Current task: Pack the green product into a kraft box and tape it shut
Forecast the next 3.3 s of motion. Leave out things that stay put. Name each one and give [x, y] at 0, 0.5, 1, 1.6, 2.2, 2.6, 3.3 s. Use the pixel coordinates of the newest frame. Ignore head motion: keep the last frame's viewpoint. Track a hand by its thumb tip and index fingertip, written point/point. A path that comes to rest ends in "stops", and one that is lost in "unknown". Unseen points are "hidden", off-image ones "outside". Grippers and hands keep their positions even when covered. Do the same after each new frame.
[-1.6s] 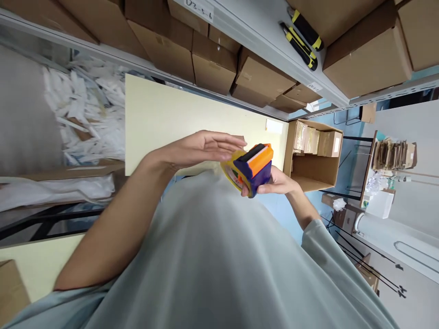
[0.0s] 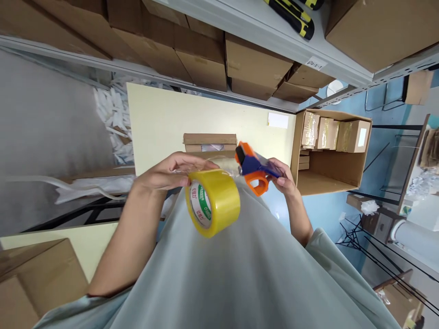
yellow tape roll: [213, 202] [187, 226] [179, 176] [172, 127] [161, 130] [166, 126] [166, 126]
orange and blue tape dispenser: [255, 168] [296, 140] [266, 142] [251, 157] [198, 170] [197, 177] [183, 184]
strip of clear tape: [230, 167] [243, 144] [252, 127] [228, 142] [153, 157] [110, 181] [132, 207]
left hand: [192, 182]/[213, 168] [156, 210]/[191, 190] unknown
right hand: [276, 181]/[265, 169] [297, 148]/[299, 145] [274, 156]/[274, 148] [258, 180]/[260, 162] [190, 226]/[224, 180] [185, 238]/[222, 187] [165, 221]/[201, 183]

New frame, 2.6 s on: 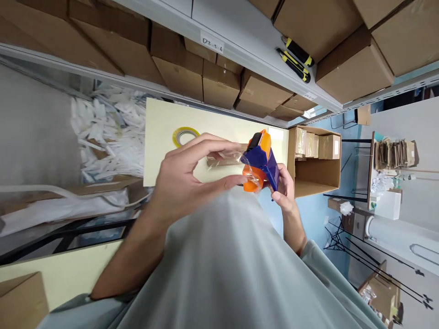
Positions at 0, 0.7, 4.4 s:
orange and blue tape dispenser: [260, 163] [247, 169] [222, 174]
strip of clear tape: [226, 160] [232, 179] hidden
left hand: [245, 174]/[239, 148] [239, 172]/[235, 172] unknown
right hand: [269, 194]/[268, 173] [249, 189]/[249, 173] [217, 182]/[225, 181]

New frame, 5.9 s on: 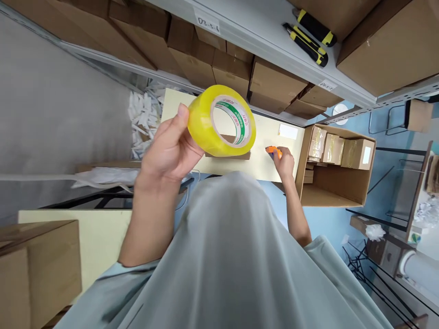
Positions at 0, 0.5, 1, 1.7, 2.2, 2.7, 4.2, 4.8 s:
yellow tape roll: [222, 122] [234, 148] [235, 131] [234, 150] [228, 150] [236, 149] [213, 146] [206, 149]
left hand: [186, 98]/[205, 106] [210, 105]/[233, 138] [219, 164]/[223, 135] [217, 176]/[224, 154] [211, 169]/[221, 147] [217, 172]/[228, 155] [206, 161]/[212, 115] [182, 159]/[193, 132]
right hand: [276, 152]/[276, 152] [253, 142]/[247, 124] [243, 136]/[230, 142] [240, 138]/[247, 128] [236, 142]/[245, 134] [225, 152]/[228, 153] [225, 163]/[227, 153] [216, 167]/[216, 159]

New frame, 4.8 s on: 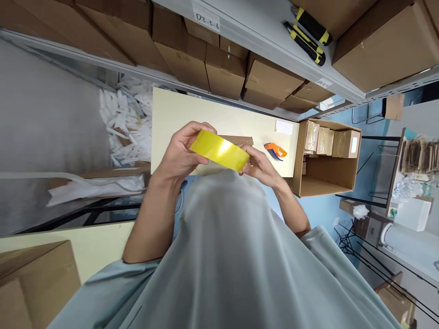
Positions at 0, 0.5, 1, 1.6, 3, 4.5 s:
yellow tape roll: [219, 152] [222, 159] [223, 165] [221, 162] [228, 163] [227, 168]
left hand: [212, 165]/[207, 136] [239, 180]/[232, 150] [229, 190]/[227, 132] [230, 185]/[223, 152] [244, 183]/[238, 151] [214, 151]/[231, 161]
right hand: [236, 169]/[231, 161] [235, 173]/[234, 166] [238, 178]/[239, 175] [237, 175]/[233, 166] [234, 172]/[236, 163] [232, 183]/[227, 167]

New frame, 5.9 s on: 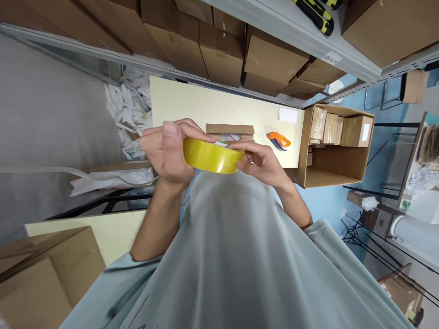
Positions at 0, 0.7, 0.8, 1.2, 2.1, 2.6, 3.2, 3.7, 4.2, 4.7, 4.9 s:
yellow tape roll: [214, 155] [215, 159] [214, 160] [207, 164] [211, 160] [214, 157] [214, 158] [210, 154] [207, 153] [208, 152] [212, 154]
left hand: [157, 118]/[212, 143] [100, 119]/[215, 136] [94, 111]/[211, 142] [74, 97]/[192, 147] [135, 120]/[216, 154] [115, 107]/[208, 140] [172, 114]/[213, 148] [135, 97]/[201, 138] [124, 91]/[191, 138] [157, 95]/[190, 136] [143, 94]/[196, 140]
right hand: [230, 164]/[223, 150] [233, 168]/[235, 164] [233, 167]/[237, 166] [233, 170]/[230, 170] [225, 170]/[226, 161] [228, 173]/[234, 163] [228, 173]/[228, 162] [231, 170]/[229, 159] [232, 169]/[222, 153] [234, 168]/[221, 149] [234, 168]/[224, 154]

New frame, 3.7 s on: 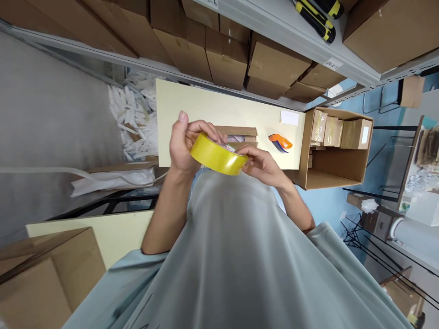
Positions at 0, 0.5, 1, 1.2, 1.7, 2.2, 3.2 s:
yellow tape roll: [219, 154] [216, 153] [217, 152] [220, 154] [227, 153] [225, 150] [232, 150]
left hand: [154, 99]/[210, 138] [144, 94]/[201, 138] [173, 98]/[201, 137] [161, 97]/[207, 140] [192, 116]/[228, 144] [177, 104]/[221, 142] [147, 99]/[222, 126]
right hand: [238, 170]/[235, 159] [239, 169]/[229, 154] [241, 168]/[229, 149] [241, 168]/[231, 154] [235, 164]/[234, 156] [241, 167]/[231, 146] [247, 157]/[248, 154]

